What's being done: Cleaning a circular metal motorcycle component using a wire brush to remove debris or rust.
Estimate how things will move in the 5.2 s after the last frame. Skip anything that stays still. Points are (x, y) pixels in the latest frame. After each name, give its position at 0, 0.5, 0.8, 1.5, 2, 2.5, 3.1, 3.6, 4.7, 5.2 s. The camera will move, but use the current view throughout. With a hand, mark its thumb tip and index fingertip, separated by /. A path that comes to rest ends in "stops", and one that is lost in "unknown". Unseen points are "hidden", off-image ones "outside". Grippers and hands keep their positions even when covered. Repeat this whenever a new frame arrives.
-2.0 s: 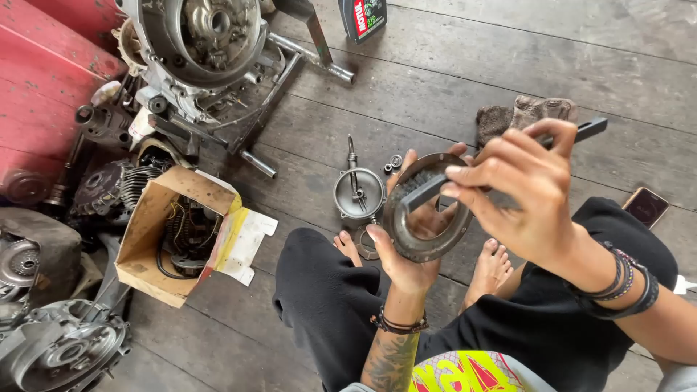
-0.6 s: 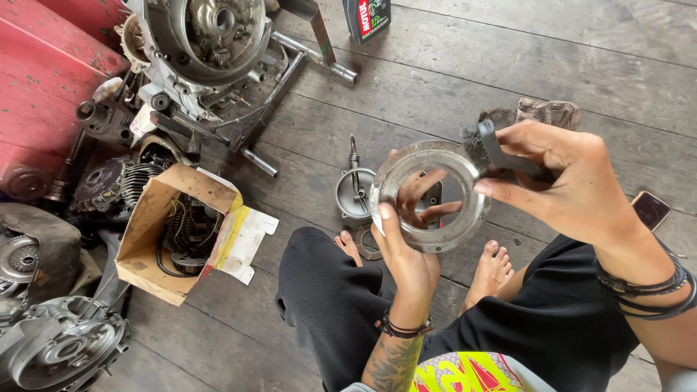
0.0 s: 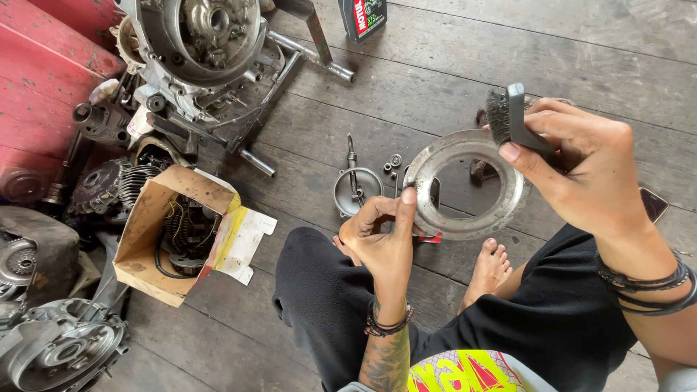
circular metal ring plate: (466, 185) (470, 175) (458, 174) (425, 192) (435, 201) (450, 203) (453, 205) (451, 203) (456, 216) (456, 215)
black-handled wire brush: (530, 138) (537, 120) (530, 126) (510, 155) (550, 140) (573, 139) (547, 177) (551, 171) (554, 177) (541, 184)
left hand: (411, 190)/(409, 215) (445, 201)/(441, 186) (432, 191)/(420, 218) (360, 216)/(415, 163) (375, 212)/(425, 146) (415, 213)/(455, 152) (421, 214)/(460, 165) (425, 216)/(461, 160) (400, 212)/(467, 175) (397, 215)/(472, 176)
right hand: (501, 145)/(509, 144) (503, 126)/(499, 116) (499, 133)/(493, 124) (470, 171)/(477, 148) (467, 175)/(487, 148) (481, 184)/(519, 163) (442, 238)/(479, 209) (455, 223)/(491, 200) (461, 241)/(478, 212) (453, 244)/(478, 223)

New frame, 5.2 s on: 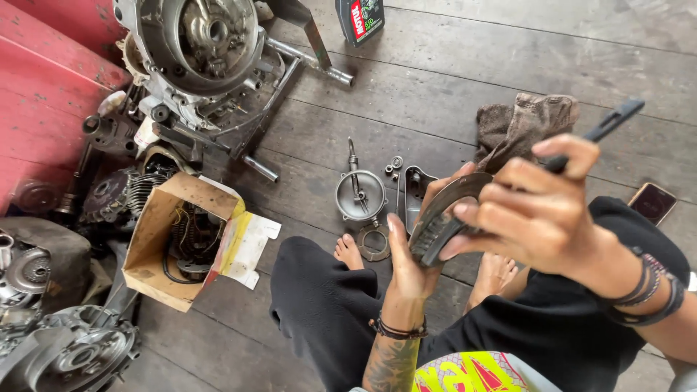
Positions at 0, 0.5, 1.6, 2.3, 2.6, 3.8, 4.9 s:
circular metal ring plate: (449, 216) (455, 216) (459, 220) (445, 216) (444, 215) (445, 223) (440, 202)
black-handled wire brush: (530, 183) (529, 186) (545, 176) (552, 167) (549, 168) (581, 132) (542, 218)
left hand: (389, 217)/(464, 177) (411, 230)/(465, 176) (389, 246)/(464, 174) (386, 248)/(447, 165) (386, 246)/(446, 165) (369, 240)/(439, 166) (377, 189)/(426, 151)
right hand: (445, 245)/(470, 224) (448, 242)/(477, 212) (463, 239)/(480, 207) (459, 228)/(484, 193) (459, 224)/(481, 192) (489, 154)/(553, 140) (495, 217)/(481, 198)

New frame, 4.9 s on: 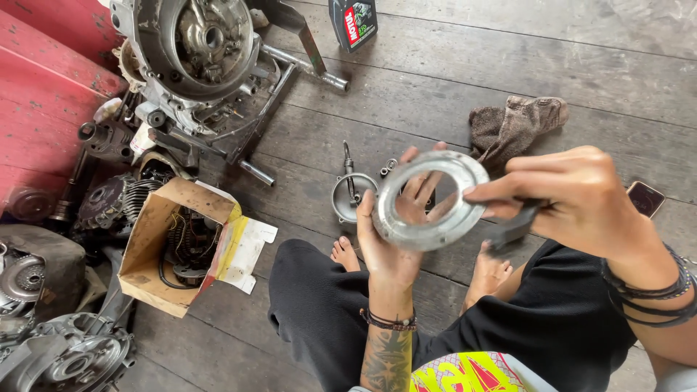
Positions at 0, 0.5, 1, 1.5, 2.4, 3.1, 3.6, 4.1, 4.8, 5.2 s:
circular metal ring plate: (430, 200) (440, 205) (420, 198) (408, 196) (393, 207) (422, 214) (406, 211) (415, 213) (415, 211) (424, 213)
black-handled wire brush: (528, 212) (509, 142) (513, 246) (477, 273) (459, 273) (487, 276) (481, 280) (477, 275) (474, 269) (469, 271)
left hand: (369, 189)/(416, 151) (371, 187)/(429, 143) (366, 203)/(394, 146) (363, 214)/(389, 147) (344, 224)/(377, 164) (386, 217)/(429, 166) (372, 212)/(402, 165) (379, 214)/(416, 174) (367, 219)/(425, 152) (377, 222)/(425, 156)
right hand: (483, 213)/(469, 194) (486, 167)/(491, 125) (523, 243)/(515, 240) (483, 276)/(487, 250) (465, 274)/(457, 256) (484, 272)/(484, 282) (474, 279)/(477, 292) (474, 272)/(477, 284) (469, 266)/(465, 281) (472, 273)/(473, 266)

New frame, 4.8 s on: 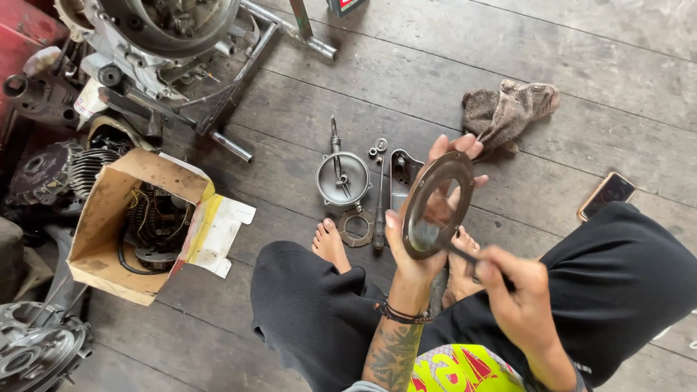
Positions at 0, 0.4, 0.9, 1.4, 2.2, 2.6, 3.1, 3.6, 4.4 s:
circular metal ring plate: (438, 205) (441, 206) (447, 211) (451, 212) (433, 210) (431, 208) (431, 211) (431, 212) (449, 219)
black-handled wire brush: (485, 265) (480, 266) (490, 256) (493, 237) (464, 274) (478, 258) (474, 272) (475, 267) (528, 190)
left hand: (388, 213)/(448, 138) (391, 214)/(442, 142) (404, 218)/(460, 164) (417, 232)/(458, 146) (402, 237)/(425, 150) (379, 255)/(435, 149) (372, 257)/(439, 152) (366, 257)/(434, 147) (361, 201)/(471, 175)
right hand: (481, 262)/(473, 276) (483, 269)/(484, 261) (490, 255)/(478, 251) (498, 234)/(489, 236) (470, 280)/(456, 264) (483, 260)/(464, 233) (478, 279)/(465, 258) (475, 276)/(460, 247) (524, 195)/(502, 175)

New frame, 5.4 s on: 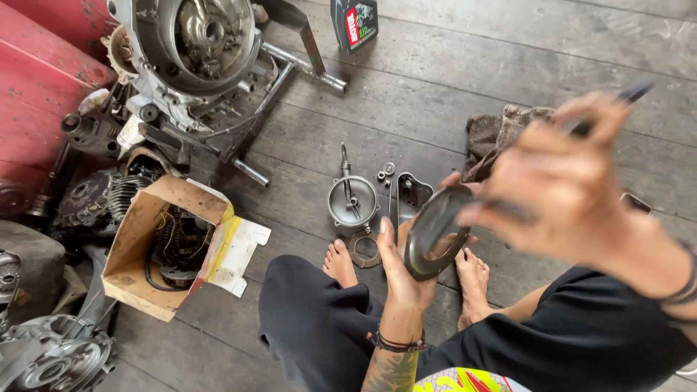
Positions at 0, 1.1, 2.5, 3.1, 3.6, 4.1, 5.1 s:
circular metal ring plate: (439, 232) (444, 235) (450, 231) (433, 224) (442, 227) (448, 231) (457, 235)
black-handled wire brush: (536, 166) (543, 180) (572, 141) (555, 155) (564, 147) (548, 169) (561, 157)
left hand: (384, 214)/(455, 183) (423, 213)/(461, 184) (393, 217)/(437, 163) (376, 231)/(425, 163) (371, 237)/(458, 189) (377, 235)/(468, 183) (389, 244)/(480, 190)
right hand: (460, 212)/(498, 196) (465, 219)/(496, 207) (487, 159)/(534, 160) (477, 188)/(518, 176) (482, 182)/(522, 176) (473, 208)/(508, 198) (493, 198)/(530, 195)

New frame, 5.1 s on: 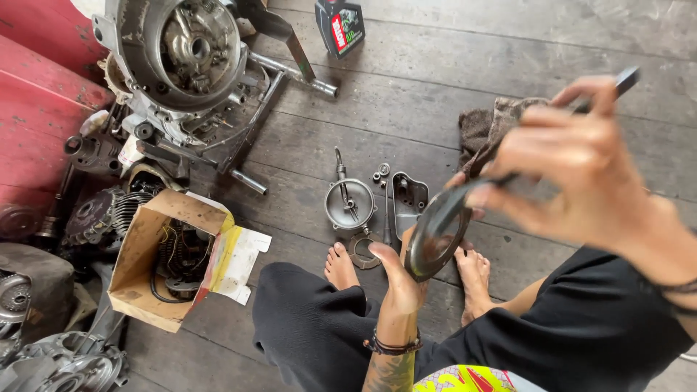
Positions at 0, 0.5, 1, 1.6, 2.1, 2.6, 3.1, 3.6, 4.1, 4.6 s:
circular metal ring plate: (439, 233) (435, 233) (441, 233) (441, 235) (445, 243) (443, 239) (438, 237) (430, 238) (438, 238) (423, 239)
black-handled wire brush: (530, 150) (526, 154) (541, 150) (534, 162) (573, 137) (559, 149) (546, 152) (521, 182) (522, 182) (507, 207)
left hand: (371, 246)/(462, 187) (365, 250)/(450, 183) (372, 249)/(461, 187) (368, 247)/(459, 190) (354, 230)/(465, 208) (376, 240)/(473, 217) (360, 250)/(453, 183) (349, 245)/(446, 193) (359, 243)/(452, 194) (369, 263)/(407, 188)
right hand: (467, 195)/(505, 189) (460, 193)/(502, 188) (470, 193)/(511, 184) (465, 200)/(495, 191) (506, 158)/(548, 155) (477, 178)/(531, 179) (472, 188)/(513, 182) (441, 226)/(484, 218) (442, 225)/(480, 216) (447, 220)/(478, 217)

